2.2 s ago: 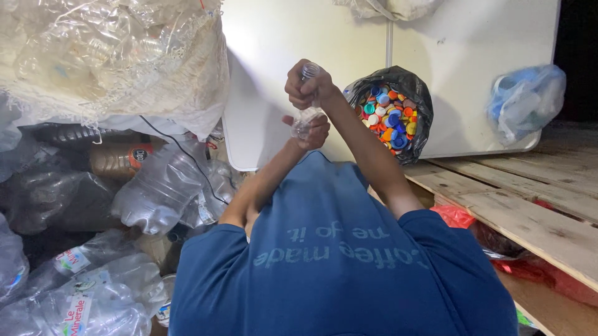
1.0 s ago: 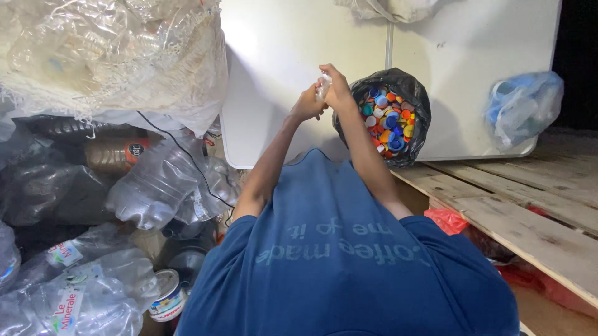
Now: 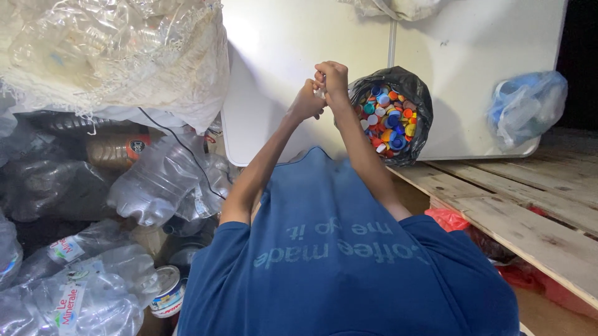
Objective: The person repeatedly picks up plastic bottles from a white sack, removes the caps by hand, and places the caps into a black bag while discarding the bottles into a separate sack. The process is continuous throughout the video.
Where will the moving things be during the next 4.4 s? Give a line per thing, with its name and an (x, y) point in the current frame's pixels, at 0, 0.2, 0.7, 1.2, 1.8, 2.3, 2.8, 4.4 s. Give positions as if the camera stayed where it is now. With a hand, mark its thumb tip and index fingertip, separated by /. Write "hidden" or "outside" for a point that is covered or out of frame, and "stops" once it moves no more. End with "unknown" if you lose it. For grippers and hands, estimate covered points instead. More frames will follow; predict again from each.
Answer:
crumpled clear plastic bottle: (320, 89) (319, 90) (318, 96) (325, 111) (321, 98) (323, 93) (321, 93) hidden
left hand: (331, 100)/(321, 93) (331, 91)/(313, 84) (321, 105)/(312, 89) (303, 118)/(319, 132) (326, 111)/(319, 114) (327, 102)/(316, 110) (322, 99)/(316, 99) (103, 102)/(88, 82)
right hand: (317, 65)/(324, 73) (318, 65)/(324, 73) (319, 72)/(327, 81) (342, 81)/(340, 81) (317, 72)/(326, 80) (318, 65)/(327, 75) (328, 69)/(327, 79) (89, 50)/(87, 40)

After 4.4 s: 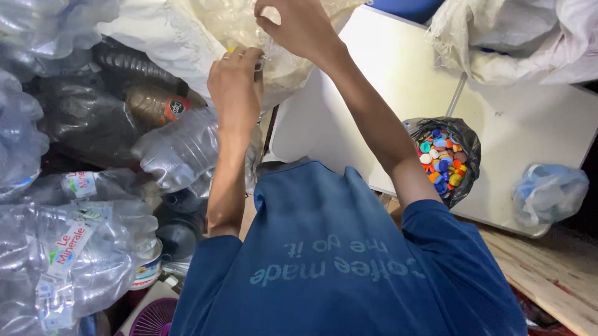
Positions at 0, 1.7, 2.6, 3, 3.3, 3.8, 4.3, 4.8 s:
white woven sack with purple print: (514, 39) (494, 65) (494, 82) (494, 82) (506, 82) (479, 114) stops
left hand: (257, 73)/(258, 52) (504, 42)/(524, 33) (503, 68)/(555, 50) (499, 70)/(553, 49) (496, 74)/(549, 54) (498, 99)/(525, 87) (451, 128)/(459, 125) (442, 132)/(449, 128)
right hand: (259, 25)/(262, 16) (497, 90)/(500, 88) (492, 105)/(513, 93) (485, 101)/(491, 95) (492, 99)/(491, 99) (484, 96)/(490, 87) (478, 104)/(501, 90) (465, 121)/(468, 112)

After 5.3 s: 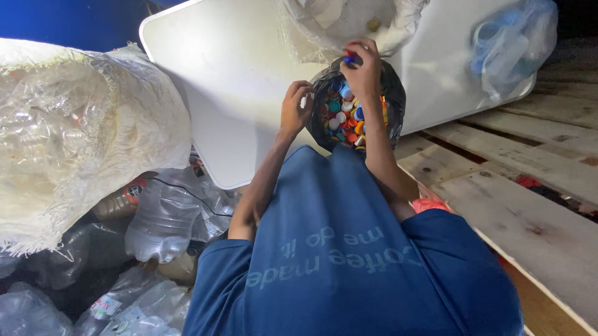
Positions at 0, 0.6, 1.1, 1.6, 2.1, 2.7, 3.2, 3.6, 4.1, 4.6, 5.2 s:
small clear plastic bottle with gold neck ring: hidden hidden hidden (367, 63) (343, 84) (300, 136) (237, 207) (194, 257) (199, 271) (234, 253) (231, 263)
gold bottle cap: (373, 24) hidden hidden (342, 50) (338, 63) (337, 88) hidden hidden hidden (263, 158) (262, 168)
white woven sack with purple print: (351, 23) (351, 23) (352, 1) (355, 15) stops
left hand: (309, 95)/(313, 90) (324, 111)/(329, 96) (313, 114)/(313, 102) (317, 109)/(317, 97) (298, 119)/(289, 103) (289, 137)/(283, 124) (268, 157)/(240, 146) (241, 181)/(231, 176) (254, 179)/(244, 163) (262, 168)/(267, 157) (255, 171)/(271, 161)
right hand: (343, 60)/(345, 47) (358, 31)/(364, 11) (370, 10)/outside (350, 52)/(352, 47) (339, 62)/(342, 42) (326, 94)/(328, 76) (304, 121)/(303, 125) (260, 145)/(268, 145) (249, 144)/(260, 143) (266, 155)/(260, 148) (271, 166)/(263, 163)

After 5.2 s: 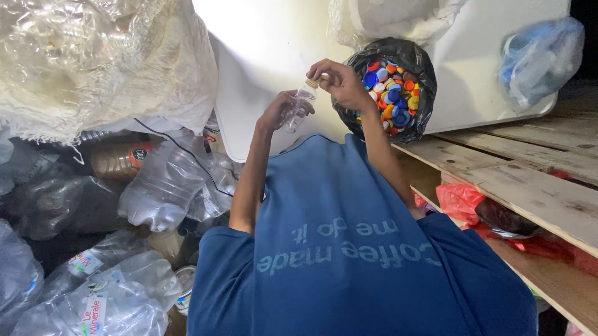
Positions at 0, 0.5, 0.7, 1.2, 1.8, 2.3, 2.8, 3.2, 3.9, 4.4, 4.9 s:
small clear plastic bottle with gold neck ring: (299, 107) (285, 96) (275, 88) (287, 78) (315, 62) (315, 62) (315, 62) (308, 70) (317, 122) (289, 118) (295, 98)
gold bottle cap: (312, 82) (320, 73) (325, 75) (345, 85) (391, 93) (389, 95) hidden hidden hidden hidden hidden
left hand: (294, 100)/(311, 96) (297, 103)/(301, 86) (293, 92)/(284, 72) (297, 85)/(286, 61) (341, 116)/(340, 99) (369, 105)/(379, 91) (289, 71)/(281, 56) (290, 83)/(282, 80) (302, 109)/(336, 118) (322, 132)/(324, 118) (327, 113)/(326, 109)
right hand: (319, 85)/(315, 78) (321, 80)/(319, 70) (326, 81)/(324, 71) (345, 91)/(345, 82) (383, 94)/(394, 83) (386, 94)/(396, 85) (369, 98)/(374, 88) (353, 96)/(354, 88) (325, 87)/(323, 83) (300, 88)/(304, 93) (296, 80)/(300, 83)

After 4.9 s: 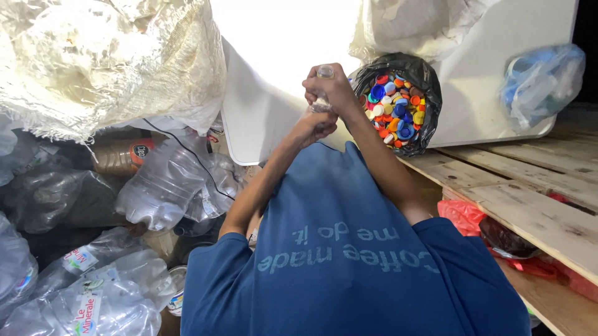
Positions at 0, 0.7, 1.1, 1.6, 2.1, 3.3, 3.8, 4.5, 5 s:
small clear plastic bottle with gold neck ring: (322, 95) (326, 126) (346, 147) (349, 126) (359, 77) (230, 83) outside hidden hidden
left hand: (334, 119)/(333, 115) (299, 164)/(318, 163) (315, 192)/(329, 182) (349, 175)/(350, 167) (344, 118)/(340, 117) (291, 102)/(274, 81) (95, 122)/(50, 113) (81, 128)/(60, 117) (240, 126)/(231, 115)
right hand: (307, 83)/(311, 87) (339, 114)/(337, 126) (366, 178)/(363, 172) (344, 149)/(346, 149) (327, 78)/(336, 89) (296, 58)/(289, 52) (54, 43)/outside (86, 49)/(72, 46) (320, 112)/(324, 102)

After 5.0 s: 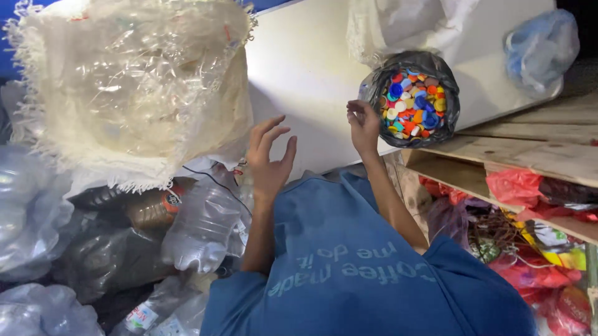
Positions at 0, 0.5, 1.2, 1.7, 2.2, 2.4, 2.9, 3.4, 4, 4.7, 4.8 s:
clear plastic bottle with blue neck ring: hidden hidden hidden hidden hidden hidden (411, 51) (355, 98) (324, 149) (298, 101) (291, 92)
blue bottle cap: hidden hidden hidden hidden hidden (407, 22) (450, 53) (391, 73) (349, 107) (365, 102) (365, 104)
white woven sack with purple print: (409, 26) (409, 26) outside outside outside (381, 34) stops
left hand: (292, 138)/(284, 129) (353, 63)/(350, 52) (385, 21)/outside (392, 21)/outside (390, 31)/outside (388, 35)/outside (381, 70)/(379, 29) (347, 116)/(336, 97) (337, 148)/(330, 131) (306, 117)/(302, 99) (300, 110)/(301, 95)
right hand: (349, 111)/(351, 101) (394, 56)/(402, 41) (406, 4)/outside (422, 28)/(425, 12) (405, 33)/(411, 16) (399, 32)/(407, 13) (436, 54)/(444, 42) (380, 75)/(384, 71) (337, 112)/(343, 104) (363, 108)/(360, 98) (365, 109)/(362, 99)

